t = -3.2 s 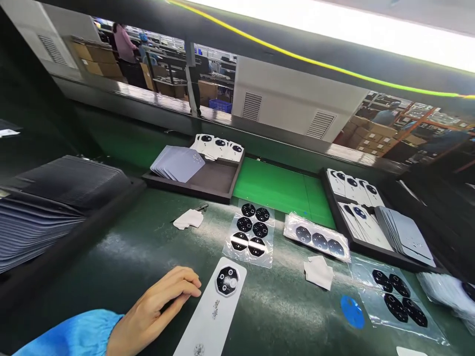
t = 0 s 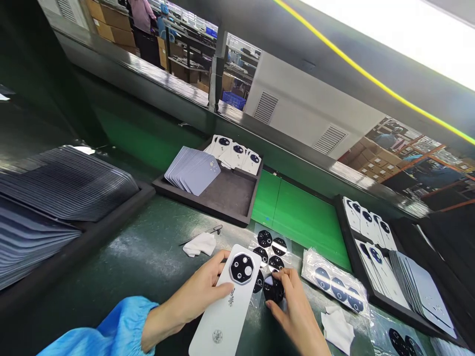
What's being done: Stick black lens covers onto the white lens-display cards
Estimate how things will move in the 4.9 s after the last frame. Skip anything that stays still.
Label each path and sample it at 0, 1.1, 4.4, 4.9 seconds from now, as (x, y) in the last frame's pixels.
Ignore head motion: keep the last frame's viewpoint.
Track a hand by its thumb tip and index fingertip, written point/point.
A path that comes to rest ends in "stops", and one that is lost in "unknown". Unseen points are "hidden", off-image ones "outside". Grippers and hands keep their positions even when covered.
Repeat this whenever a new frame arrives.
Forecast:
black round lens cover: (272, 289) (284, 293) hidden hidden
right hand: (274, 298)/(268, 278) (280, 296)/(283, 277) unknown

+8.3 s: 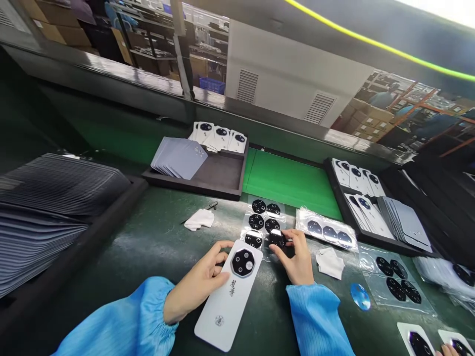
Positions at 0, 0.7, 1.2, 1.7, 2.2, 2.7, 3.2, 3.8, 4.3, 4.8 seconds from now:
black round lens cover: (277, 239) (276, 239) (276, 240) (262, 255) (243, 262) stops
left hand: (240, 270)/(235, 248) (243, 268)/(235, 249) (240, 271)/(236, 247) (240, 265)/(238, 253) (239, 267)/(239, 255) stops
right hand: (272, 243)/(278, 232) (272, 242)/(278, 232) (271, 243)/(277, 232) (260, 262)/(265, 244) (240, 269)/(246, 251) stops

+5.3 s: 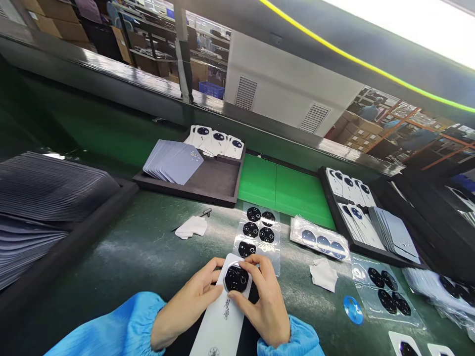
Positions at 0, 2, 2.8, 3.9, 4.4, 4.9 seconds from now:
white lens-display card: (221, 314) (222, 307) (214, 311) (214, 310) (208, 314) (213, 308)
black round lens cover: (237, 278) (233, 276) (231, 276) stops
left hand: (233, 282)/(235, 267) (232, 272)/(227, 261) (229, 261)/(229, 271) (234, 266)/(229, 269) (232, 285)/(229, 268) (234, 271)/(230, 270)
right hand: (235, 286)/(238, 265) (229, 283)/(236, 264) (231, 290)/(235, 265) (248, 272)/(242, 269) (245, 276)/(242, 277) (246, 270)/(242, 272)

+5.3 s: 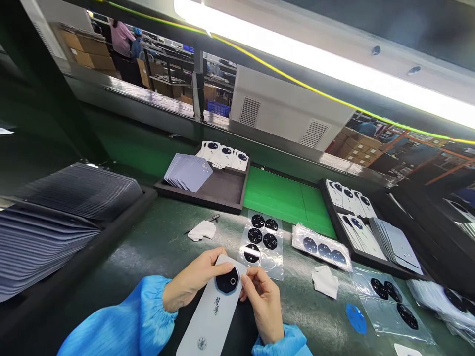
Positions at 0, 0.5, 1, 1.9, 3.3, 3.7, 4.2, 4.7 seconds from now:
white lens-display card: (212, 311) (216, 314) (220, 312) (227, 302) (231, 304) (231, 303) (231, 300) (213, 264)
black round lens cover: (226, 278) (229, 280) (231, 276) (240, 269) (245, 274) (244, 275) (244, 273) (225, 233)
left hand: (241, 262)/(221, 266) (244, 266)/(227, 266) (240, 257)/(230, 264) (242, 258)/(232, 269) (243, 255)/(235, 274) (243, 255)/(235, 274) (242, 255)/(232, 270) (211, 222)/(210, 237)
right hand: (244, 273)/(237, 280) (247, 268)/(238, 282) (242, 269)/(241, 284) (249, 265)/(244, 273) (258, 256)/(257, 279) (257, 255)/(258, 279) (257, 258)/(254, 278) unknown

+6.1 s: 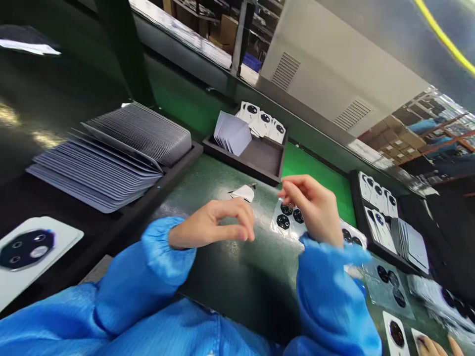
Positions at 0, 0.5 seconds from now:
left hand: (255, 234)/(250, 241) outside
right hand: (282, 184)/(279, 187) outside

